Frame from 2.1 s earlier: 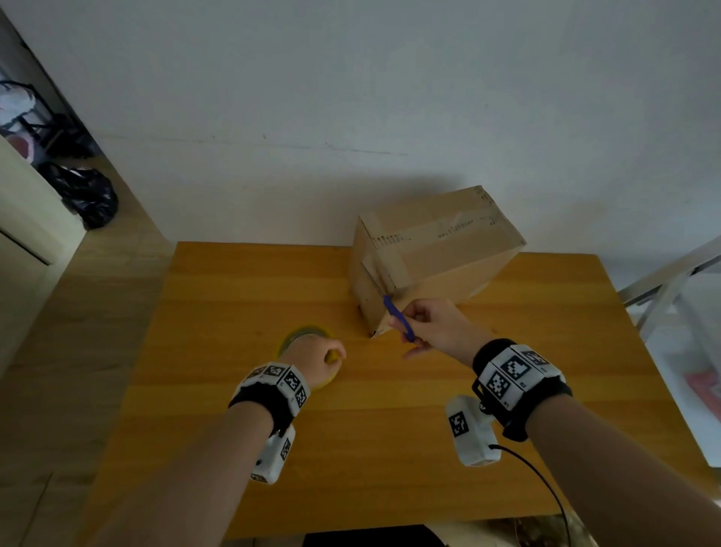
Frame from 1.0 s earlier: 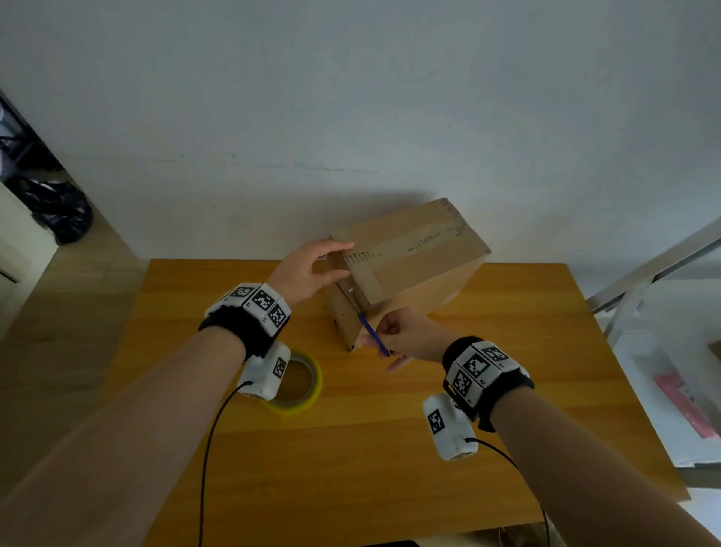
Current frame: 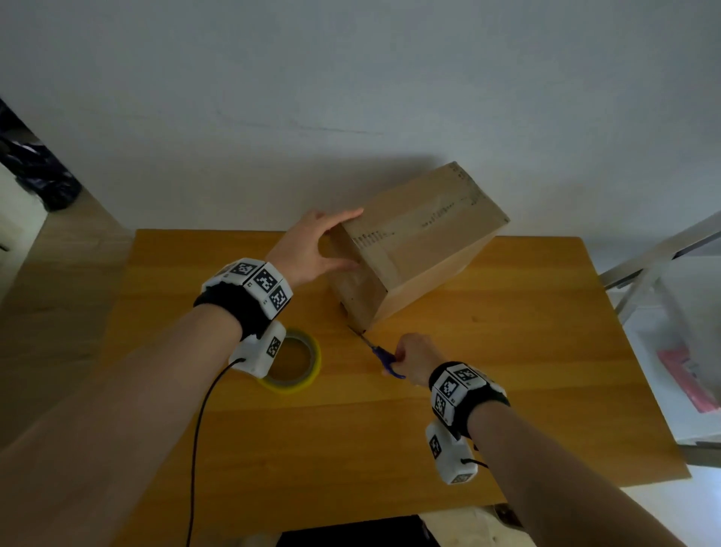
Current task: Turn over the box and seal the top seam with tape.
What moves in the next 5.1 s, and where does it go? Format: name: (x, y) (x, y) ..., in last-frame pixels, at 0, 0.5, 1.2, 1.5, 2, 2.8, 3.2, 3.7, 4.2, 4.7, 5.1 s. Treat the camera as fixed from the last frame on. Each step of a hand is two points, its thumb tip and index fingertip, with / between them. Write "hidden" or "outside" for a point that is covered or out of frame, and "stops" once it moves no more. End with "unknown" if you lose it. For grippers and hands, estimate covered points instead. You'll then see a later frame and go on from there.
brown cardboard box: (412, 239) (415, 239) (415, 247) (416, 255) (417, 252) stops
yellow tape roll: (288, 360) (288, 360) (288, 360) (288, 360) (288, 360) (288, 360) (288, 356) (293, 346) (298, 318) (297, 277) (308, 292)
blue-handled scissors: (377, 351) (366, 359) (371, 370) stops
left hand: (358, 265)/(359, 209) (361, 274)/(359, 211) (376, 282)/(360, 234) (389, 297)/(364, 255) (389, 299)/(373, 237) (334, 341)/(327, 318) (297, 392)/(297, 367) (290, 369)/(293, 350) (286, 324)/(295, 306) (298, 271)/(299, 271) (356, 267)/(305, 279)
right hand: (382, 367)/(398, 373) (383, 373)/(385, 371) (415, 326)/(434, 287) (397, 325)/(432, 284) (420, 306)/(484, 254) (406, 317)/(408, 266) (355, 355)/(354, 345) (335, 344)/(317, 321) (335, 312)/(323, 299) (351, 263)/(352, 270) (407, 263)/(405, 270)

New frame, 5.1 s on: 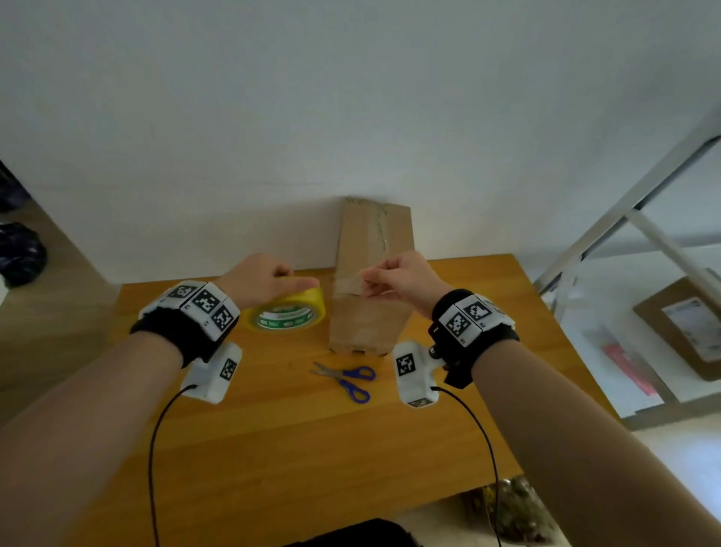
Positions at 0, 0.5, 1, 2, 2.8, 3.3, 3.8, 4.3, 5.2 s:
yellow tape roll: (287, 308) (299, 307) (316, 305) (314, 292) (316, 296) (314, 297) (311, 302) (302, 303) (281, 303)
left hand: (322, 276)/(283, 296) (332, 288)/(301, 301) (341, 275)/(304, 300) (349, 276)/(310, 292) (347, 281)/(308, 301) (348, 284)/(308, 286) (350, 283)/(309, 287) (319, 283)/(323, 285) (312, 290)/(315, 285)
right hand: (363, 274)/(363, 280) (406, 286)/(404, 292) (418, 292)/(419, 301) (422, 292)/(428, 302) (414, 296)/(427, 304) (411, 293)/(431, 308) (401, 270)/(404, 259) (352, 318)/(338, 278) (355, 365)/(345, 347)

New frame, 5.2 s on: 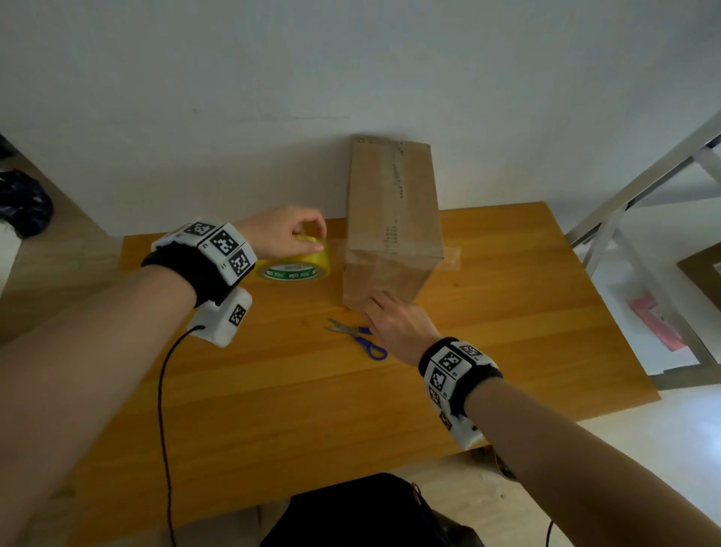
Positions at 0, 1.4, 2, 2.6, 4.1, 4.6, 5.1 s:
yellow tape roll: (292, 262) (285, 270) (288, 277) (287, 277) (266, 267) (277, 314) (277, 336)
blue-handled scissors: (359, 335) (350, 330) (340, 299) (342, 296) (352, 293) (352, 298) (348, 305)
left hand: (326, 246)/(329, 239) (321, 250)/(323, 245) (325, 254)/(324, 249) (324, 254)/(322, 247) (291, 259)/(293, 254) (297, 313)/(294, 308) (306, 360)/(309, 324)
right hand: (373, 325)/(362, 307) (343, 349)/(358, 354) (331, 314)/(334, 326) (335, 311)/(340, 322) (346, 306)/(355, 318) (348, 316)/(356, 326) (343, 320)/(354, 331)

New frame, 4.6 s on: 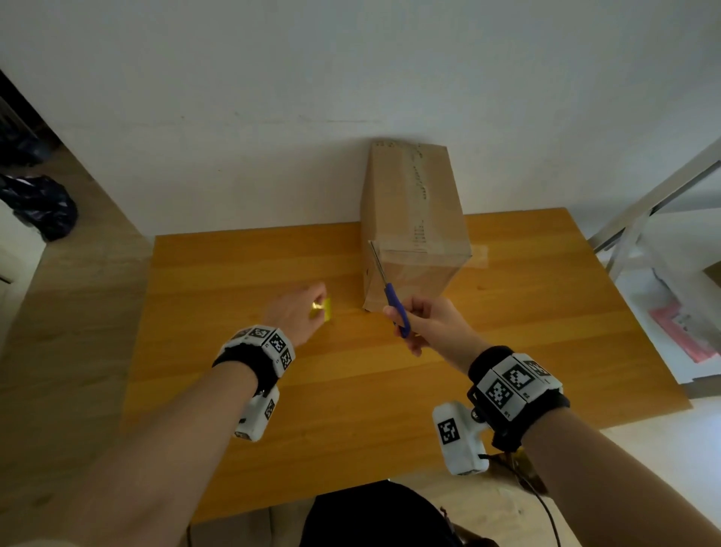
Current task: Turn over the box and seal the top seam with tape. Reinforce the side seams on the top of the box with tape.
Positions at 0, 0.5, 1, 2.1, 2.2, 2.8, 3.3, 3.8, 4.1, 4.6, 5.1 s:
yellow tape roll: (306, 311) (305, 334) (309, 339) stops
blue-handled scissors: (390, 291) (386, 299) (385, 296) (382, 348) stops
left hand: (327, 311)/(324, 305) (334, 358)/(337, 322) (329, 247)/(386, 216) (341, 240)/(385, 215) (344, 238)/(382, 217) (357, 245)/(376, 222) (370, 265)/(375, 236) (375, 249)/(375, 240) (368, 248)/(372, 240) (337, 246)/(354, 234) (321, 266)/(347, 241)
right hand: (384, 310)/(392, 320) (379, 314)/(389, 326) (379, 315)/(396, 324) (398, 353)/(397, 347) (396, 349)/(397, 352) (414, 316)/(411, 318) (486, 270)/(478, 248) (478, 253)/(472, 249) (474, 263)/(473, 258) (475, 269)/(475, 253) (376, 248)/(378, 223)

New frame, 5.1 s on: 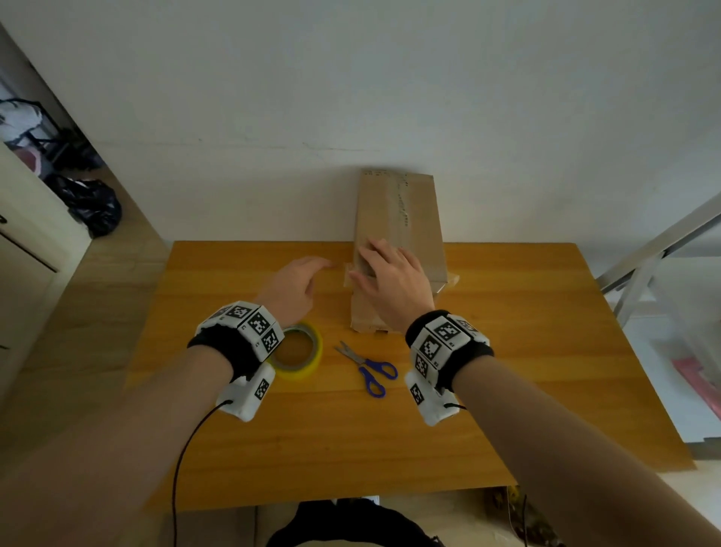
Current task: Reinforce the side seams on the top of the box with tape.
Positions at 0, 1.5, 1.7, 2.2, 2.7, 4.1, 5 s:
left hand: (306, 281)/(333, 259) (358, 292)/(349, 264) (356, 268)/(351, 236) (374, 277)/(375, 236) (366, 273)/(373, 247) (359, 268)/(358, 241) (366, 274)/(356, 269)
right hand: (355, 269)/(362, 245) (444, 311)/(443, 271) (456, 271)/(464, 243) (421, 288)/(424, 249) (396, 273)/(396, 263) (439, 285)/(441, 265) (442, 283)/(440, 268)

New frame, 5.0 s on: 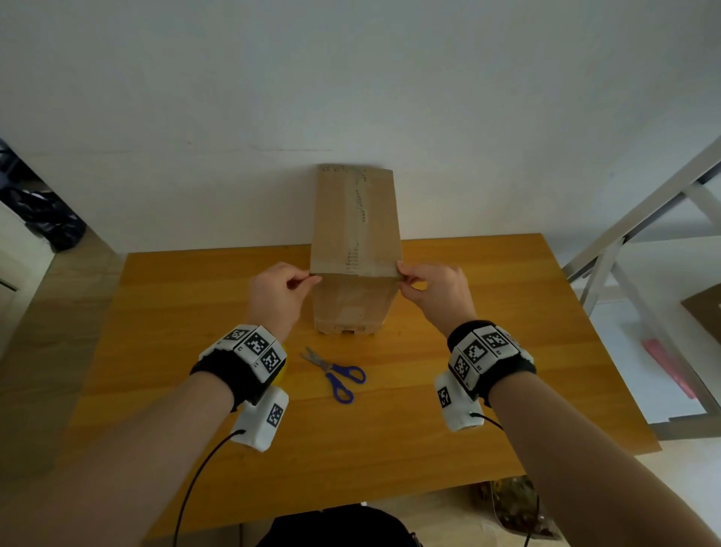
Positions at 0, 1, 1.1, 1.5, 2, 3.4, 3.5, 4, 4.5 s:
brown cardboard box: (356, 248) (356, 248) (356, 248) (362, 253) (365, 252) (363, 239) (367, 238) (361, 259) (366, 260)
left hand: (319, 279)/(310, 275) (316, 291)/(303, 264) (305, 293)/(304, 247) (304, 282)/(319, 255) (318, 282)/(338, 263) (309, 197)/(291, 177) (313, 201)/(292, 172) (310, 240)/(305, 225) (333, 265)/(327, 249)
right hand: (399, 284)/(397, 268) (385, 296)/(402, 266) (382, 287)/(410, 250) (368, 272)/(406, 247) (342, 282)/(415, 237) (411, 264)/(442, 233) (412, 259)/(444, 227) (417, 241)/(430, 228) (384, 234)/(418, 210)

